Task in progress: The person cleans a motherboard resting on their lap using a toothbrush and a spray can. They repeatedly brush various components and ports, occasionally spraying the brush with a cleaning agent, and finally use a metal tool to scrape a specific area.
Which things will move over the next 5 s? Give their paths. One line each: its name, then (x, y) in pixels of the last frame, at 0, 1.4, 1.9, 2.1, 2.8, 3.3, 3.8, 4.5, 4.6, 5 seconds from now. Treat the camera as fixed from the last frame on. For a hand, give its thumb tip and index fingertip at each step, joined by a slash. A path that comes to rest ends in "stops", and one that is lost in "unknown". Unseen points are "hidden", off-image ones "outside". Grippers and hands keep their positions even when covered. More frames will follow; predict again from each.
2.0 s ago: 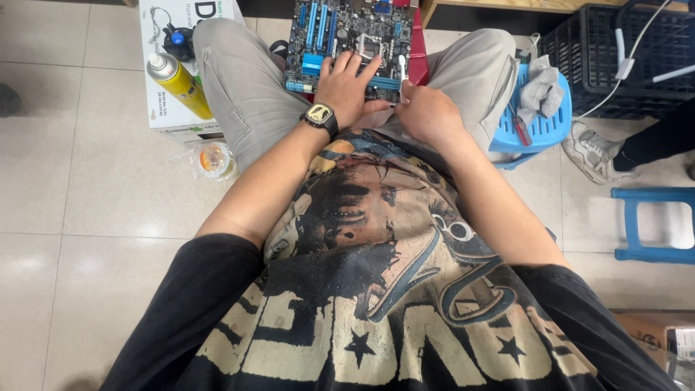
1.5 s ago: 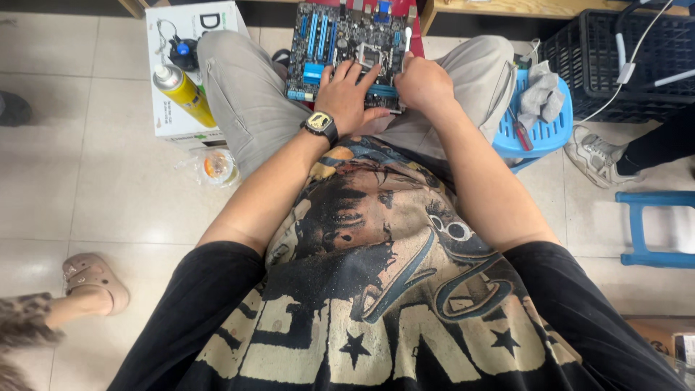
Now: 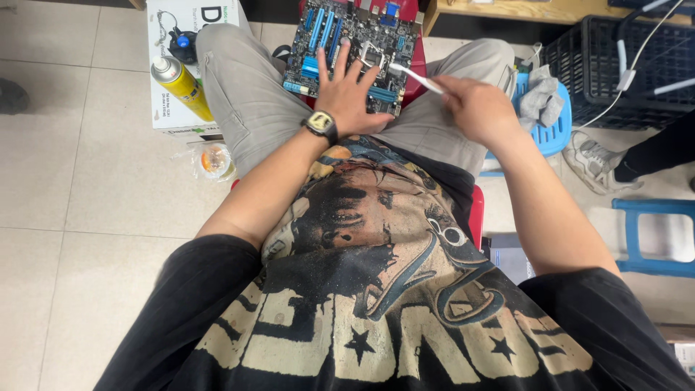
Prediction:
black and blue motherboard: (351, 52) (343, 30) (352, 35) (354, 33) (349, 35) (350, 32) (352, 34) (351, 39) stops
white toothbrush: (424, 81) (391, 77) (363, 76) (372, 85) (364, 87) (363, 81) (368, 84) (370, 97) (374, 99) (360, 80)
left hand: (396, 117)/(379, 67) (350, 91)/(331, 51) stops
right hand: (448, 97)/(434, 78) (419, 92)/(403, 75) (381, 98)/(372, 77) (391, 103)/(382, 86) (377, 108)/(371, 87) (381, 105)/(369, 83) (385, 108)/(374, 85) (389, 121)/(379, 100) (393, 121)/(385, 101) (376, 100)/(369, 83)

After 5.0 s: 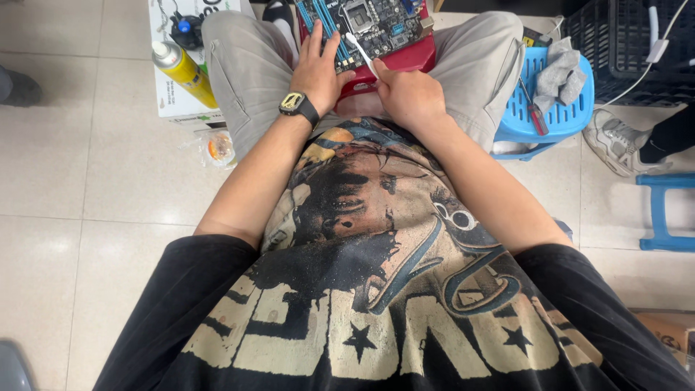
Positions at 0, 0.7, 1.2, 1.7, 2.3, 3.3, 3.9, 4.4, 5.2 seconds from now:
white toothbrush: (366, 59) (363, 47) (357, 45) (359, 52) (367, 53) (358, 65) (373, 64) (369, 74) (376, 73)
right hand: (383, 79)/(376, 62) (364, 51)/(359, 37) (373, 67)/(365, 52) (371, 72)/(369, 56) (382, 70)/(373, 55) (372, 91)/(366, 70) (385, 80)/(385, 67) (385, 96)/(382, 78) (389, 95)/(385, 75)

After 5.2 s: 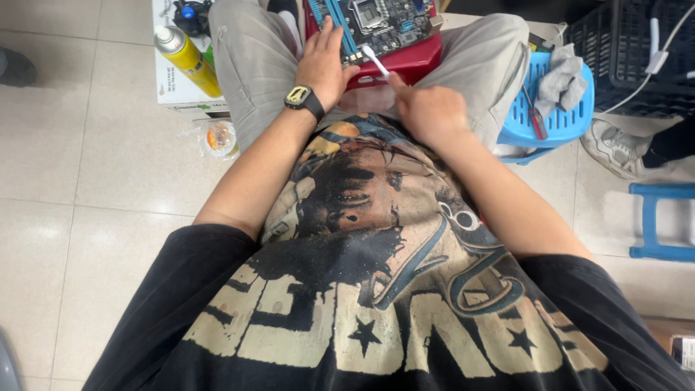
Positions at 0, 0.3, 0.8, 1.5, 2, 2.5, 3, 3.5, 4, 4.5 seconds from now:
white toothbrush: (383, 71) (383, 72) (407, 80) (415, 60) (375, 58) (399, 58) (410, 32) (416, 71) (427, 58) (407, 60)
left hand: (357, 68)/(340, 24) (356, 71)/(339, 27) (357, 69)/(339, 27) (328, 58)/(325, 13) (349, 68)/(340, 36) (350, 67)/(341, 38) (354, 68)/(343, 43) (364, 75)/(354, 54) (376, 89)/(368, 49) (375, 84)/(370, 54)
right hand: (396, 93)/(392, 73) (403, 102)/(392, 78) (420, 105)/(416, 83) (436, 80)/(428, 60) (400, 69)/(393, 54) (423, 70)/(421, 53) (427, 54)/(432, 39) (426, 97)/(428, 68) (432, 78)/(434, 49) (402, 80)/(392, 67)

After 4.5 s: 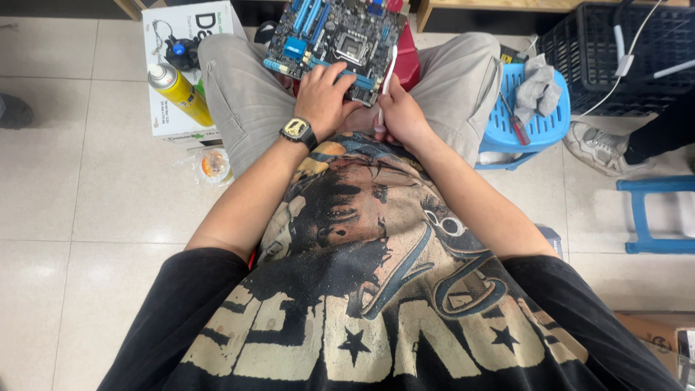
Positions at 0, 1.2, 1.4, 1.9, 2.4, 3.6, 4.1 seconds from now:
black and blue motherboard: (338, 40) (338, 42) (338, 43) (336, 42) (335, 44) (349, 50) (348, 48)
white toothbrush: (388, 80) (397, 84) (393, 79) (408, 74) (396, 73) (366, 54) (366, 54)
left hand: (361, 104)/(354, 77) (363, 104)/(355, 83) (362, 104)/(356, 84) (361, 104)/(353, 87) (360, 105)/(356, 82) (357, 109)/(342, 79) (315, 113)/(299, 90)
right hand: (384, 99)/(375, 88) (397, 93)/(385, 80) (390, 90)/(384, 82) (411, 93)/(407, 69) (402, 89)/(403, 70) (529, 87)/(537, 88) (501, 126)/(512, 118)

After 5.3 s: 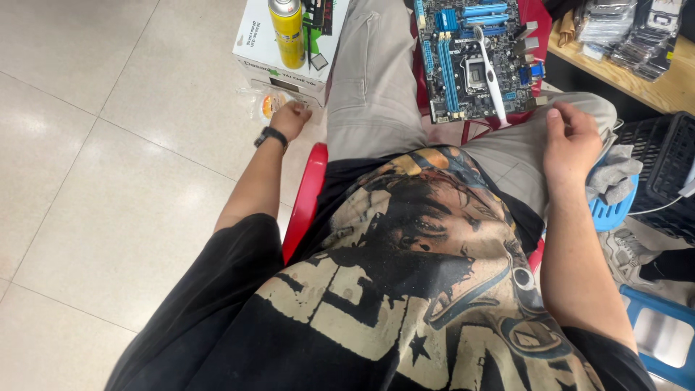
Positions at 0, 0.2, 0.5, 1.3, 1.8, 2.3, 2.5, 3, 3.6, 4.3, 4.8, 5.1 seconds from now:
white toothbrush: (491, 76) (491, 76) (491, 76) (491, 76) (491, 76) (491, 76) (491, 76) (491, 76) (491, 76) (500, 43) (442, 23) outside
dark metal tweezers: hidden hidden hidden (315, 44) (322, 52) (328, 40) (349, 9) (504, 61) (557, 88) (552, 118) (562, 121) (562, 124)
left hand: (311, 109)/(304, 109) (312, 77)/(309, 77) (305, 57)/(304, 68) (309, 43)/(324, 58) (309, 36)/(337, 61) (288, 35)/(337, 66) (300, 28)/(358, 63) (467, 62)/(472, 102) (483, 86)/(474, 92) (511, 41)/(498, 37) (439, 30)/(449, 23) (453, 35)/(467, 25)
right hand: (556, 113)/(556, 104) (554, 117)/(554, 110) (549, 119)/(549, 111) (540, 120)/(539, 115) (538, 120)/(537, 114) (540, 120)/(539, 112) (537, 121)/(536, 113) (521, 81)/(515, 66) (543, 97)/(546, 98) (558, 116)/(552, 109) (561, 121)/(555, 109) (567, 118)/(560, 123)

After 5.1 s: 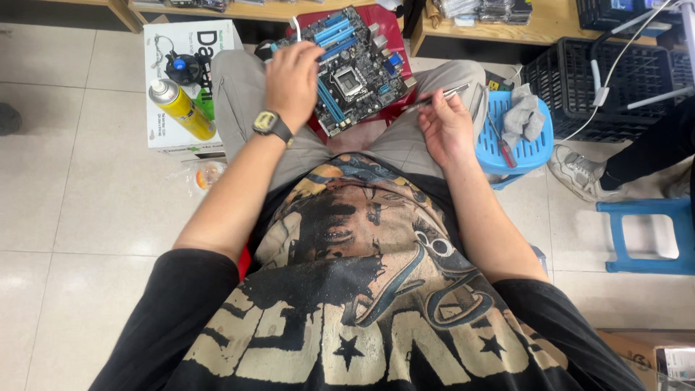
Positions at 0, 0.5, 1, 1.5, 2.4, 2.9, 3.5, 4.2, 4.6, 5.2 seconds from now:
black and blue motherboard: (342, 70) (342, 68) (341, 63) (333, 54) (328, 55) (328, 55) (328, 55) (328, 55) (328, 55) outside
white toothbrush: (298, 35) (286, 32) hidden hidden hidden (253, 91) (260, 72) (227, 67) (202, 58) outside
dark metal tweezers: (437, 98) (419, 98) (416, 95) (431, 51) (479, 92) (479, 88) (472, 70) (469, 52) (459, 33) (411, 16)
left hand: (315, 63)/(323, 51) (361, 121)/(340, 78) (336, 72)/(316, 60) (301, 27)/(282, 31) (270, 78)/(272, 86) (263, 117)/(261, 116) (257, 88)/(269, 69) (231, 98)/(229, 93) (232, 87)/(218, 86) (331, 18)/(329, 12)
right hand: (437, 92)/(436, 98) (400, 92)/(408, 91) (393, 91)/(396, 91) (421, 41)/(424, 46) (479, 87)/(476, 88) (484, 84)/(477, 81) (476, 66)/(471, 65) (473, 43)/(469, 49) (460, 25)/(457, 30) (390, 13)/(397, 10)

